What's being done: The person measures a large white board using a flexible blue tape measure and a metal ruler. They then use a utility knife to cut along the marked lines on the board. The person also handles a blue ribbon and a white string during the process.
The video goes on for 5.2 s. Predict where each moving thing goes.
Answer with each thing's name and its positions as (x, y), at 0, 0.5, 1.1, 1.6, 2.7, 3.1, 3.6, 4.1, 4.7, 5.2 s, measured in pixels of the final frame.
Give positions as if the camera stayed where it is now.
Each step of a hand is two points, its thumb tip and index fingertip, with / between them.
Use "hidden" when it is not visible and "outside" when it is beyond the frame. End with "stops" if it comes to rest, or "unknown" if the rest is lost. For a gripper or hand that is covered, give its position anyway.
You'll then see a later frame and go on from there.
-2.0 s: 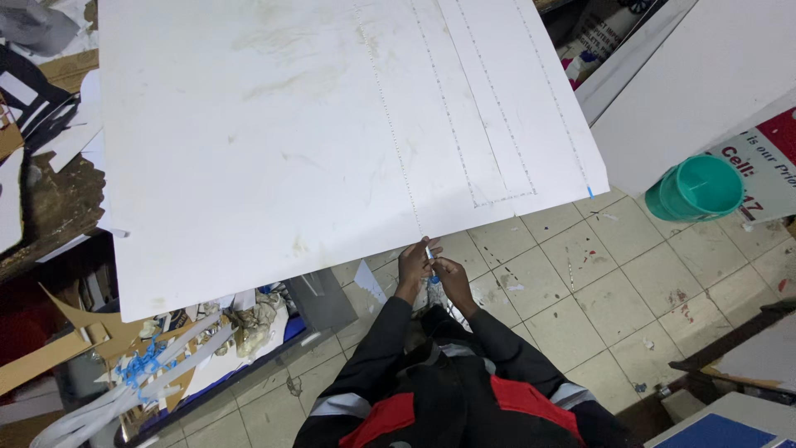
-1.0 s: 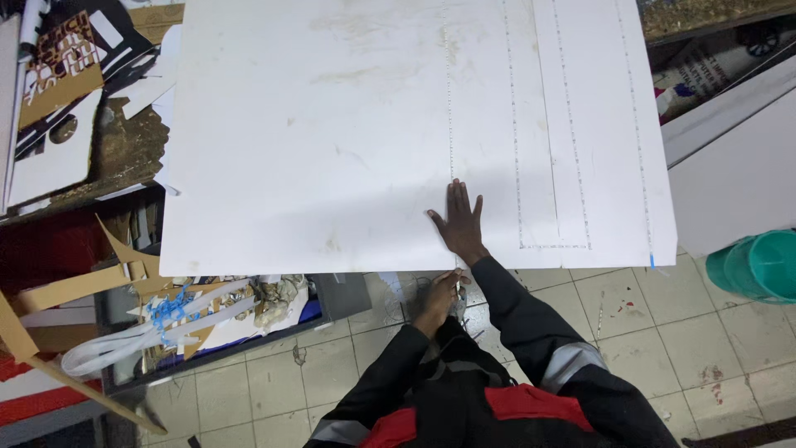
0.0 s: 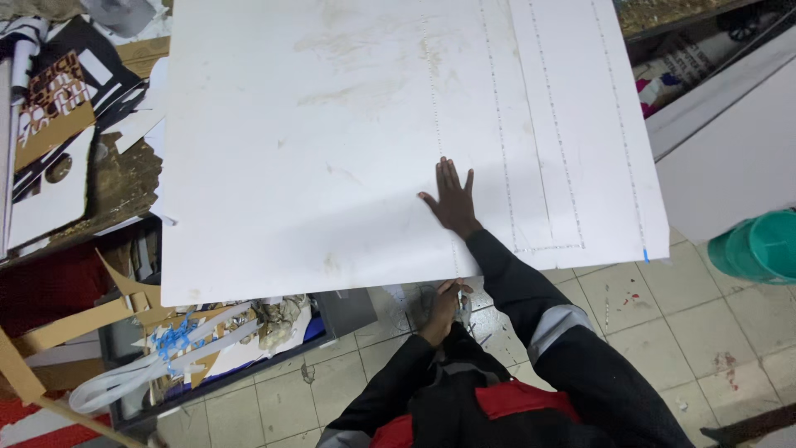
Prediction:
white LED strip with blue backing: (459, 286) (452, 261) (453, 277) (456, 313) (450, 310) (454, 317) (398, 341) (362, 369) (255, 404) (216, 252)
left hand: (463, 277)/(472, 278) (460, 281)/(466, 283) (440, 272)/(465, 296) (469, 290)/(466, 289) (475, 345)/(461, 324) (450, 370)/(449, 366) (372, 394)/(377, 390) outside outside (37, 238)/(50, 247)
right hand: (407, 190)/(431, 156) (425, 283)/(444, 252) (432, 286)/(446, 264) (444, 284)/(443, 261) (451, 268)/(448, 265) (447, 269)/(441, 268) (446, 270)/(443, 268) (431, 279)/(451, 275) (428, 277)/(441, 274) (442, 255)/(440, 257)

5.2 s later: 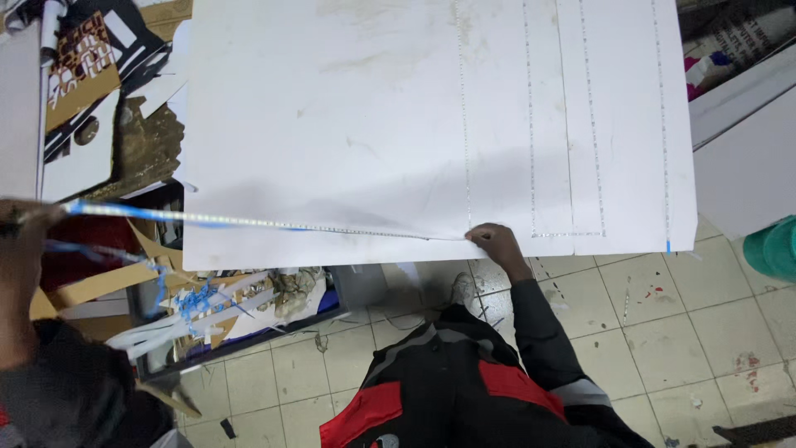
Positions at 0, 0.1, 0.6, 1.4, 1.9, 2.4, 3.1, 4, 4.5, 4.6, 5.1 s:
white LED strip with blue backing: (236, 221) (245, 176) (301, 168) (460, 240) (454, 242) (458, 240) (441, 253) (412, 233) (405, 234) (402, 233) (384, 235)
left hand: (66, 199)/(79, 208) (69, 134)/(68, 140) (195, 128)/(205, 101) (466, 244)/(451, 262) (458, 244)/(458, 248) (462, 243)/(463, 242) (437, 268)/(439, 271) (377, 237)/(373, 239) (378, 238)/(367, 239) (377, 241)/(367, 240) (343, 226)/(338, 227)

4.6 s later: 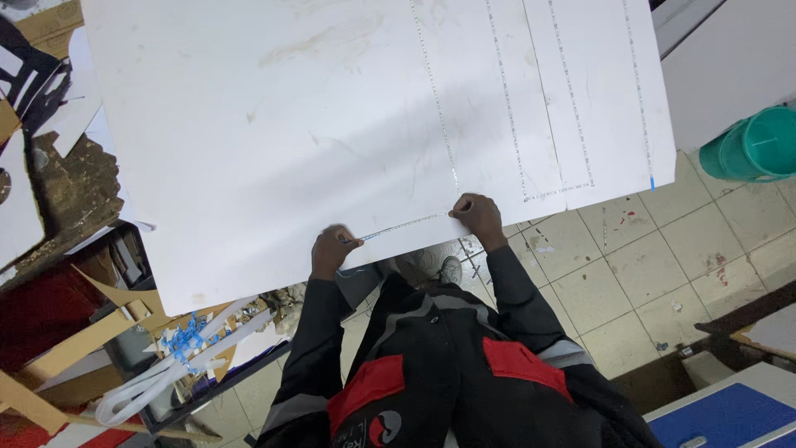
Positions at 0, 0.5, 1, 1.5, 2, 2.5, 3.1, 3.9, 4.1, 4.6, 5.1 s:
white LED strip with blue backing: (393, 228) (375, 234) (431, 223) (429, 221) stops
left hand: (370, 242)/(357, 243) (329, 234)/(324, 235) (442, 238)/(426, 230) (423, 223)/(421, 233) (410, 225)/(405, 226) (404, 229)/(399, 233) (400, 228)/(391, 235) (401, 230)/(393, 237) (403, 231)/(394, 236) (404, 232)/(395, 237) (408, 240)/(400, 244)

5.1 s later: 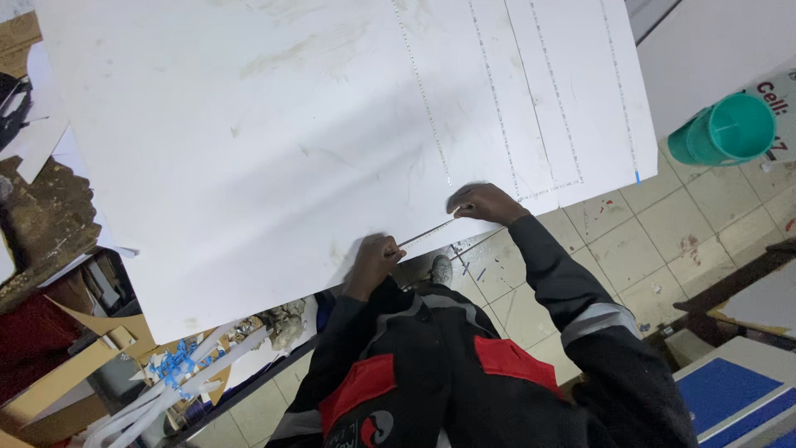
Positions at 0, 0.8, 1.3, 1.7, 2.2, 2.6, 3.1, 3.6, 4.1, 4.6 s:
white LED strip with blue backing: (423, 234) (430, 244) (432, 246) (450, 247) (453, 253) (450, 256) (453, 263) (450, 264) (446, 257) (430, 243)
left hand: (408, 250)/(399, 254) (418, 270)/(411, 274) (412, 271)/(405, 274) (451, 294)/(446, 295) (451, 286)/(444, 287) (453, 269)/(442, 278) (447, 270)/(446, 278) (438, 276)/(436, 277) (435, 279)/(433, 280) (416, 251)/(411, 254)
right hand: (451, 222)/(447, 218) (453, 225)/(447, 227) (457, 227)/(454, 219) (455, 214)/(458, 213) (456, 213)/(461, 217) (456, 212)/(463, 219) (453, 210)/(464, 218) (455, 220)/(469, 222) (460, 227)/(454, 227) (457, 234)/(452, 231)

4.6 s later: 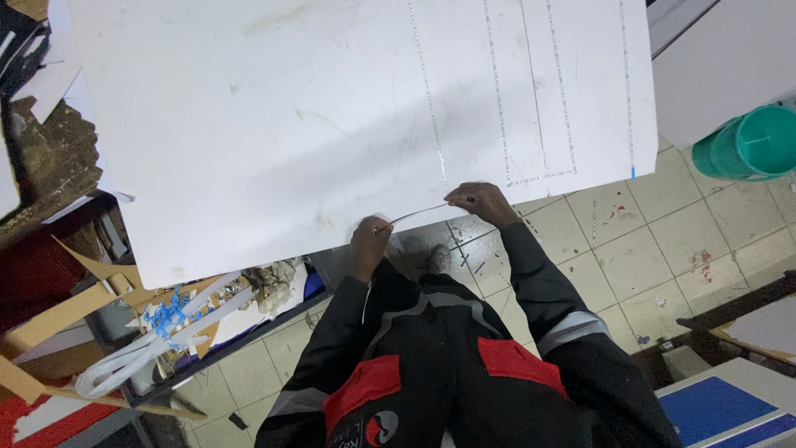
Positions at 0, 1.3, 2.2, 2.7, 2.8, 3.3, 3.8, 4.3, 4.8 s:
white LED strip with blue backing: (413, 214) (412, 203) (410, 203) (409, 205) (411, 205) (398, 208) (381, 212) (384, 208) (358, 217)
left hand: (398, 220)/(394, 225) (389, 208)/(384, 214) (389, 210)/(383, 213) (389, 210)/(382, 214) (388, 209)/(382, 213) (386, 210)/(376, 214) (379, 212)/(372, 214) (375, 211)/(368, 213) (356, 222)/(358, 227)
right hand: (441, 207)/(437, 204) (444, 199)/(442, 196) (440, 192)/(448, 209) (442, 193)/(445, 216) (439, 192)/(436, 215) (422, 197)/(411, 226) (379, 204)/(382, 235) (397, 200)/(393, 233) (379, 206)/(381, 237)

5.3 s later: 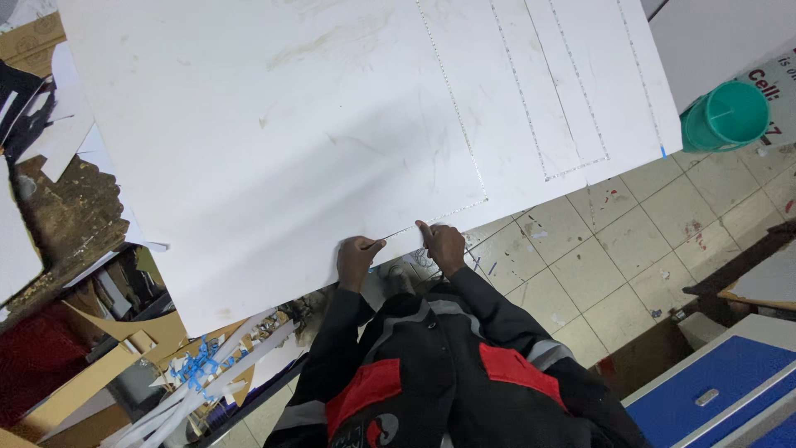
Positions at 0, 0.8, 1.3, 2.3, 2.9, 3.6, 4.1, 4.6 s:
white LED strip with blue backing: (394, 234) (360, 248) (334, 251) (226, 233) (353, 146) (355, 169) (334, 172) (321, 113)
left hand: (387, 243)/(382, 249) (342, 265)/(335, 267) (338, 255)/(334, 247) outside (355, 119)/(357, 108) (366, 328)/(363, 329) unknown
right hand: (415, 224)/(424, 251) (407, 226)/(418, 242) (335, 263)/(327, 255) (385, 182)/(379, 189) (343, 210)/(360, 191) (398, 81)/(396, 94) (364, 133)/(362, 143) (337, 65)/(333, 90)

